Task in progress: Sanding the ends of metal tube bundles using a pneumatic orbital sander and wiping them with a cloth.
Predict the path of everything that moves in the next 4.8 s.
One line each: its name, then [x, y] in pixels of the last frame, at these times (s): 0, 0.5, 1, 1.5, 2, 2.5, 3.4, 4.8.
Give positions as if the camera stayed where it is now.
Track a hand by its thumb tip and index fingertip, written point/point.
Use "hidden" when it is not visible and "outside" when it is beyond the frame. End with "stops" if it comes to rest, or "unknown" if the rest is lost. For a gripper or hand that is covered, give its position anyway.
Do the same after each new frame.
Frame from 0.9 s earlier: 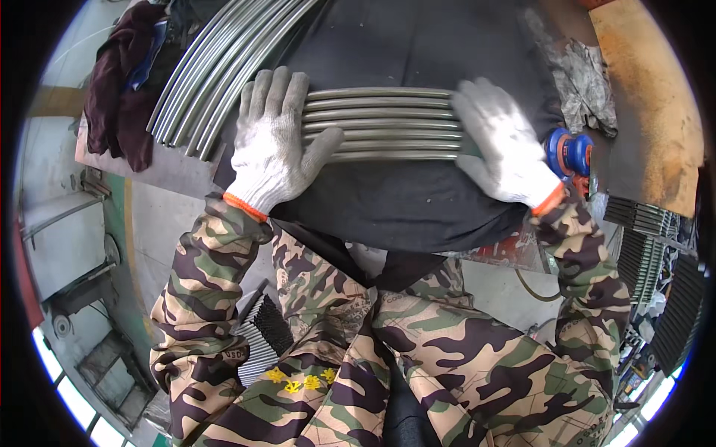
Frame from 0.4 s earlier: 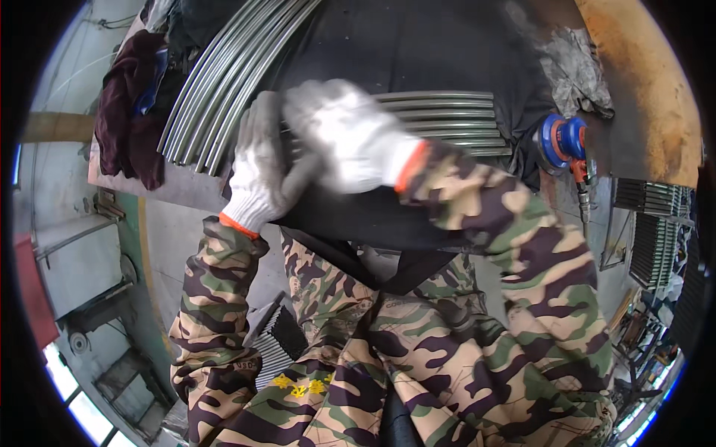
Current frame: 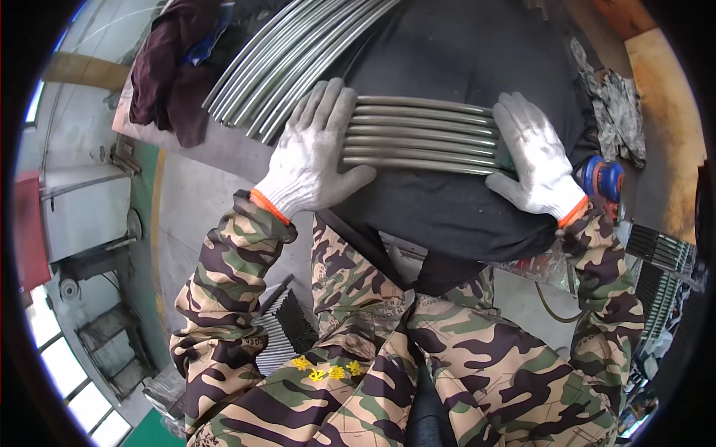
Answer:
bundle of seven metal tubes: [412, 134] [427, 130] [459, 140] [459, 149] [467, 151] [448, 147] [446, 144] [438, 130]
green abrasive pad: [506, 152] [423, 148] hidden hidden hidden hidden [613, 178] hidden
grey wiping cloth: [615, 114] [615, 114] [615, 114] [615, 114] [615, 114] [615, 114] [608, 108] [491, 133]
left hand: [365, 166]/[351, 89] [358, 144]/[347, 89] [365, 145]/[365, 90] [372, 162]/[373, 103] [385, 158]/[383, 98] [379, 165]/[367, 100] [361, 172]/[349, 102] [390, 158]/[370, 94]
right hand: [499, 177]/[502, 108] [411, 181]/[399, 98] [384, 168]/[388, 101] [405, 170]/[399, 113] [428, 166]/[424, 111] [518, 160]/[522, 113] [622, 146]/[626, 135] [463, 148]/[449, 115]

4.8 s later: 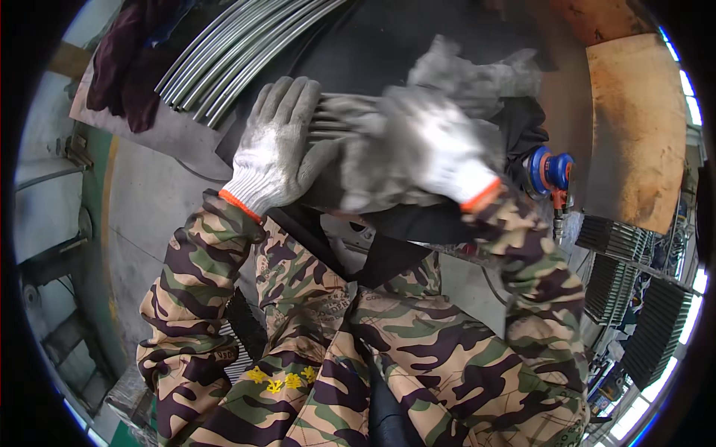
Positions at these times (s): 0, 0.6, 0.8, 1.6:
grey wiping cloth: [431, 125] [417, 118] [424, 127] [468, 130]
left hand: [330, 147]/[315, 85] [315, 114]/[311, 69] [310, 115]/[305, 69] [322, 117]/[308, 67]
right hand: [403, 140]/[390, 108] [353, 134]/[343, 96] [397, 137]/[382, 99] [439, 152]/[433, 107]

